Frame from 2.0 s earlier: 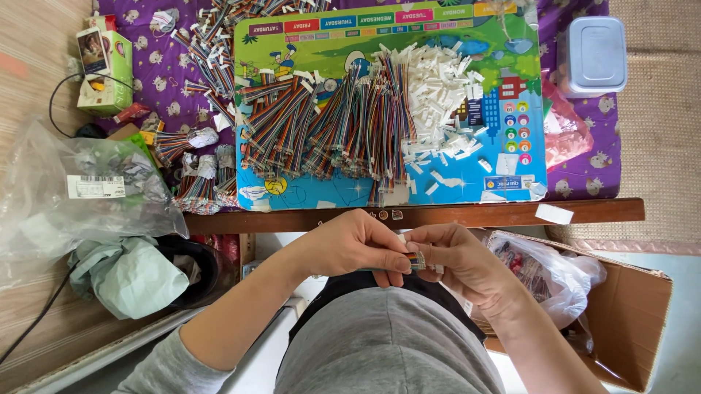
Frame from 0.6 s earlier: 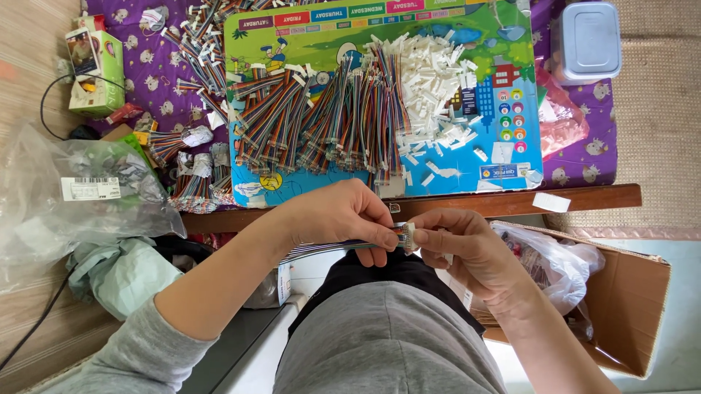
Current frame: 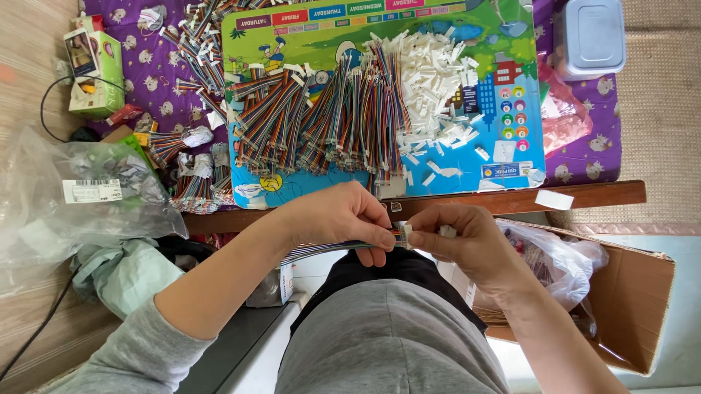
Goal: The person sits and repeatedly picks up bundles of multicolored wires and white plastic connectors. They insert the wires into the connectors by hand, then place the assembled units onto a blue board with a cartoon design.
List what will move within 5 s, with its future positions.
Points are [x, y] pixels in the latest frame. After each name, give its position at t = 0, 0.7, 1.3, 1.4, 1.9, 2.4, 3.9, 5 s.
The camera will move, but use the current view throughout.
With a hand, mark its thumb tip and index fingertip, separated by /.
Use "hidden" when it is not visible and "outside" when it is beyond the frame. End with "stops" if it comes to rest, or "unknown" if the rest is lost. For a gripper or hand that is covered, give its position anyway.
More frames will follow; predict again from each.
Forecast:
multicolored ribbon wire: [334, 246] [335, 249] [388, 230] [390, 222] [374, 208] [280, 100] hidden hidden
white plastic connector: [406, 233] [399, 228] [398, 230] [399, 223] [392, 204] [298, 78] hidden hidden
multicolored ribbon wire: hidden hidden hidden hidden hidden hidden [375, 189] [379, 234]
left hand: [391, 244]/[397, 246] [392, 236]/[392, 246] [384, 234]/[387, 248] [388, 229]/[387, 244] [388, 211]/[376, 225] [293, 107]/[282, 89] [390, 140]/[396, 150] [409, 196]/[413, 200]
right hand: [407, 235]/[404, 227] [401, 232]/[398, 227] [394, 230]/[391, 227] [400, 228]/[398, 224] [393, 206]/[392, 204] [394, 164]/[403, 162] [404, 190]/[388, 200] [403, 183]/[398, 180]

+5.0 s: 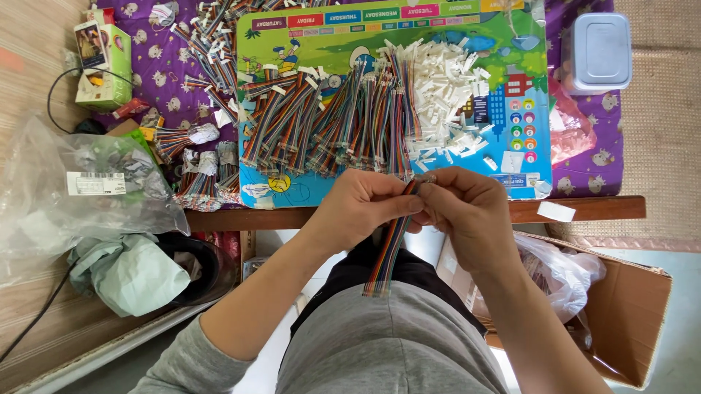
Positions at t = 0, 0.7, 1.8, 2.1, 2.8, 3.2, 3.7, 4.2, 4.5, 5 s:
multicolored ribbon wire: [392, 239] [393, 244] [384, 246] [382, 247] [377, 252] [380, 238] [377, 246] [384, 243] [371, 245] [360, 263]
handful of white plastic connectors: hidden hidden hidden hidden hidden hidden hidden hidden [438, 225] [444, 247]
left hand: [424, 203]/[427, 207] [421, 214]/[421, 215] [418, 215]/[417, 214] [418, 216]/[417, 215] [417, 220]/[413, 222] [417, 200]/[420, 206] [417, 207]/[419, 214] [422, 204]/[426, 213] [410, 205]/[413, 214] [407, 244]/[410, 248]
right hand: [418, 189]/[412, 187] [433, 174]/[433, 197] [433, 174]/[416, 196] [436, 176]/[418, 198] [411, 176]/[403, 201] [424, 168]/[414, 195] [429, 180]/[415, 209] [426, 176]/[408, 208] [439, 209]/[420, 183] [424, 218]/[406, 200]

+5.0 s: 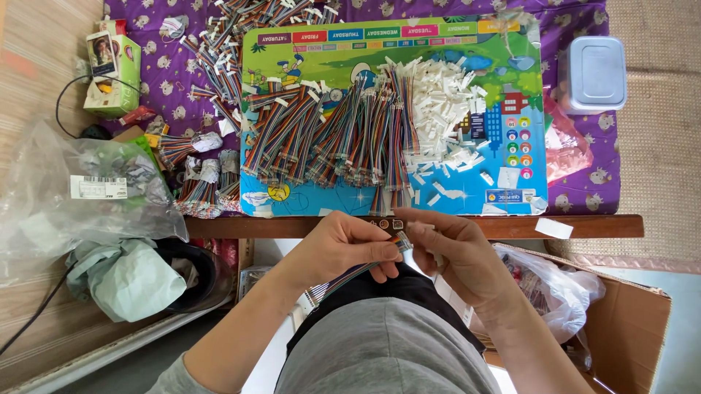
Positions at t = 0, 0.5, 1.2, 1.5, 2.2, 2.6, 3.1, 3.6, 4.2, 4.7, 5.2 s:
multicolored ribbon wire: [353, 271] [348, 268] [349, 232] [336, 209] [344, 206] [343, 224] [340, 239] [335, 253] [355, 260] [389, 230] hidden
white plastic connector: [418, 228] [405, 235] [398, 205] [406, 197] [413, 199] [414, 218] [411, 229] [404, 239] [398, 244] [406, 230] hidden
handful of white plastic connectors: [438, 258] [438, 244] [438, 225] [438, 216] [442, 219] hidden hidden hidden hidden hidden hidden
left hand: [400, 253]/[403, 259] [398, 253]/[402, 256] [399, 221]/[399, 227] [391, 205]/[391, 209] [398, 202]/[399, 209] [398, 228]/[397, 233] [395, 238]/[398, 241] [391, 252]/[395, 253] [382, 254]/[385, 267] [396, 241]/[391, 262] [344, 164]/[344, 175]
right hand: [418, 229]/[402, 211] [407, 230]/[402, 235] [403, 210]/[394, 203] [412, 198]/[400, 190] [420, 202]/[409, 191] [421, 220]/[411, 210] [419, 233]/[408, 220] [407, 242]/[403, 235] [397, 249]/[399, 243] [407, 233]/[406, 228] [407, 185]/[407, 191]

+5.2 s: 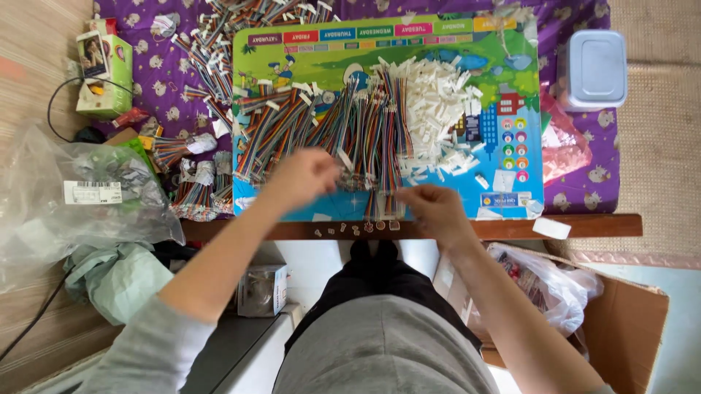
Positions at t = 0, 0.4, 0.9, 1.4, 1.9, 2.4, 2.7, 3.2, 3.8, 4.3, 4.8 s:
multicolored ribbon wire: hidden [406, 114] [429, 108] [412, 124] [409, 112] [395, 115] [385, 124] [369, 176] [363, 207] [355, 206] [350, 206]
left hand: [335, 174]/[336, 185] [334, 133]/[335, 129] [386, 157]/[394, 161] [420, 149]/[435, 154] [401, 154]/[414, 160] [421, 141]/[428, 147] [414, 139]/[422, 142] [389, 127]/[400, 129] [400, 179]/[401, 178] [394, 177]/[395, 177] [393, 182]/[392, 183]
right hand: [400, 194]/[400, 200] [414, 145]/[421, 147] [430, 144]/[437, 150] [422, 167]/[424, 178] [402, 178]/[398, 186] [412, 179]/[413, 196] [417, 187]/[414, 205] [413, 180]/[402, 193] [399, 130]/[380, 151] [397, 131]/[378, 151] [390, 132]/[382, 173]

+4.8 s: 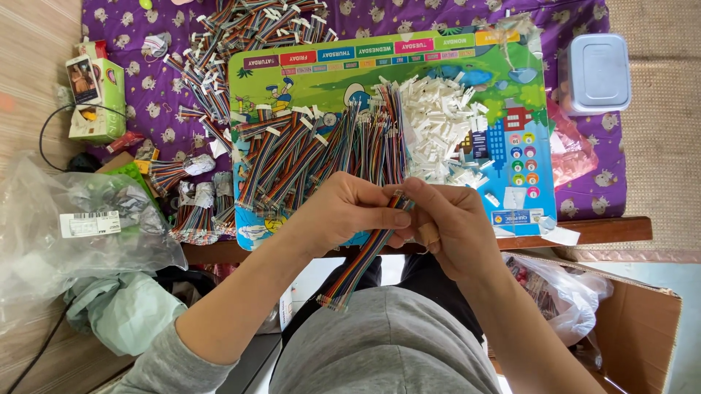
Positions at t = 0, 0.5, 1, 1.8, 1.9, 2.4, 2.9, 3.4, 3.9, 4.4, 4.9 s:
multicolored ribbon wire: [366, 252] [360, 256] [361, 249] [352, 241] [352, 246] [340, 251] [336, 245] [334, 245] [336, 245] [337, 246] [387, 235]
white plastic connector: hidden hidden hidden [413, 208] [412, 211] [406, 229] [407, 237] [404, 239] [404, 238] [405, 236] [399, 232]
handful of white plastic connectors: hidden hidden hidden [435, 239] [432, 244] [437, 249] [440, 257] [437, 265] hidden hidden hidden
left hand: [409, 222]/[408, 222] [408, 227]/[404, 226] [407, 213]/[410, 214] [394, 216]/[399, 215] [401, 226]/[404, 224] [394, 249]/[396, 247] [387, 252]/[394, 252] [385, 248]/[392, 250] [386, 248]/[394, 251] [390, 246]/[395, 252] [388, 245]/[393, 257]
right hand: [405, 173]/[399, 217] [415, 182]/[411, 244] [416, 184]/[399, 190] [413, 211]/[407, 204] [407, 219]/[402, 200] [418, 231]/[407, 221] [419, 242]/[405, 229] [409, 243]/[399, 230] [411, 240]/[402, 232] [408, 239]/[403, 234] [398, 234]/[396, 229]

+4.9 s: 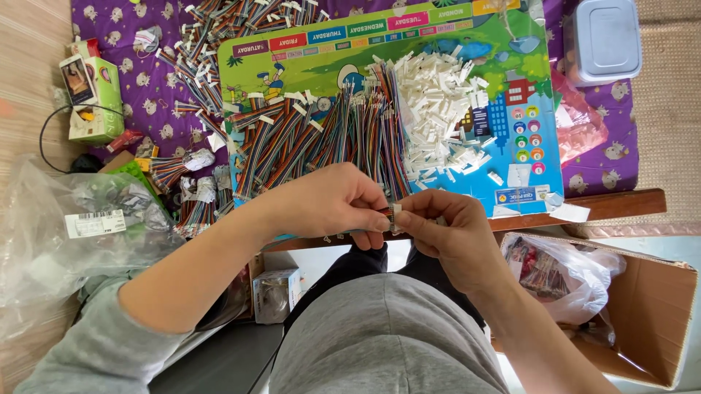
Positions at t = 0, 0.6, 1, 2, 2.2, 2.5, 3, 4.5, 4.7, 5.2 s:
multicolored ribbon wire: [383, 217] [380, 217] [371, 208] hidden hidden hidden hidden hidden hidden hidden
multicolored ribbon wire: hidden hidden hidden [397, 162] [396, 161] [392, 163] [394, 163] [382, 238] [384, 244] [378, 255]
left hand: [384, 227]/[391, 239] [382, 224]/[379, 245] [381, 213]/[370, 232] [363, 180]/[363, 182] [378, 202]/[377, 208] [392, 193]/[413, 195] [394, 194]/[420, 191] [417, 210]/[414, 215] [420, 215]/[420, 220] [418, 218]/[421, 219]
right hand: [396, 216]/[394, 211] [391, 220]/[389, 214] [396, 210]/[393, 207] [400, 196]/[415, 201] [400, 197]/[407, 203] [404, 208]/[405, 216] [412, 214]/[408, 215] [419, 178]/[404, 179] [419, 180]/[405, 183] [406, 183]/[396, 194]

